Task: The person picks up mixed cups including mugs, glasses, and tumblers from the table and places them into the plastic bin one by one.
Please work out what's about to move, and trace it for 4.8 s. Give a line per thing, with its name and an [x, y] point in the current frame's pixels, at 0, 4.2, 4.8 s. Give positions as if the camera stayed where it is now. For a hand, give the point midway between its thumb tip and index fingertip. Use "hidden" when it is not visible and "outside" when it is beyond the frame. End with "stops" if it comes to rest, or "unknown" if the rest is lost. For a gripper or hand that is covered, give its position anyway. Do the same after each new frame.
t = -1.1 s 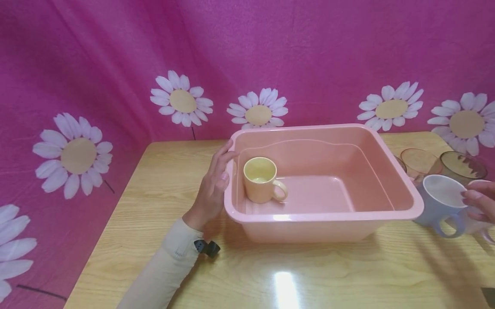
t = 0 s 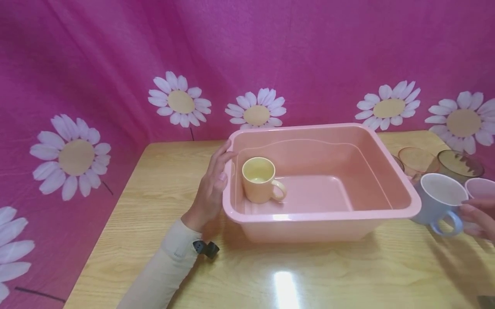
right hand: [457, 203] [441, 205] [442, 205]

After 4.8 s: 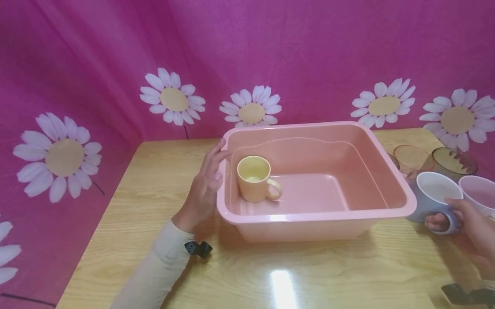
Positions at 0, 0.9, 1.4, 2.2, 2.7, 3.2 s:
blue mug with white interior: [435, 197] hidden hidden [459, 183] [458, 168] [456, 153]

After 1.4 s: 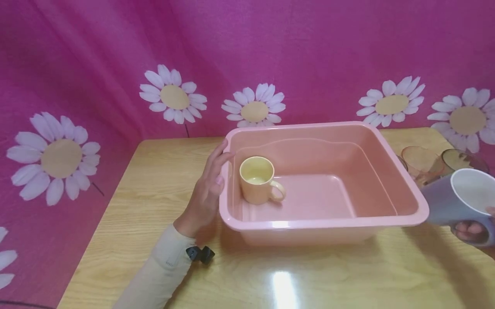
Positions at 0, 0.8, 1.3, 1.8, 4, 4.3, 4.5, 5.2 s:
blue mug with white interior: hidden [473, 188] [472, 172] [471, 156] [375, 127] [364, 127] [357, 125] [334, 125]

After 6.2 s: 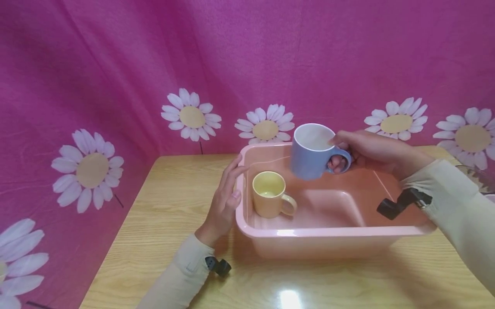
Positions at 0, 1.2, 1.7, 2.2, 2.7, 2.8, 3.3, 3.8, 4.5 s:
blue mug with white interior: [312, 151] [306, 169] [304, 175] [304, 181] [304, 185] [304, 186] [303, 187] stops
right hand: [328, 152] [318, 163] [317, 171] [317, 177] [318, 183] [318, 184] [317, 188] [320, 192] [319, 192]

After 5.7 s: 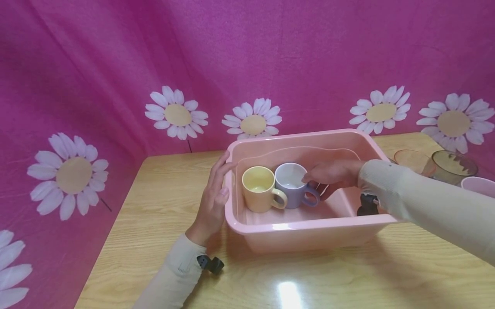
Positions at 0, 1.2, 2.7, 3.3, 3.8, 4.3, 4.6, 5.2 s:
right hand: [304, 185] [303, 174] [303, 153] [306, 143] [311, 134] [316, 125] [323, 120] [339, 114]

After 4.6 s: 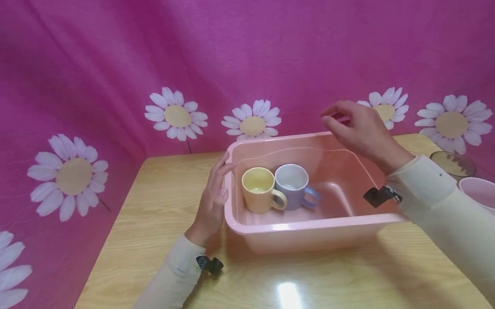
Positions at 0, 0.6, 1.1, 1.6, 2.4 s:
right hand: [322, 120] [338, 115] [353, 109] [366, 110] [392, 117]

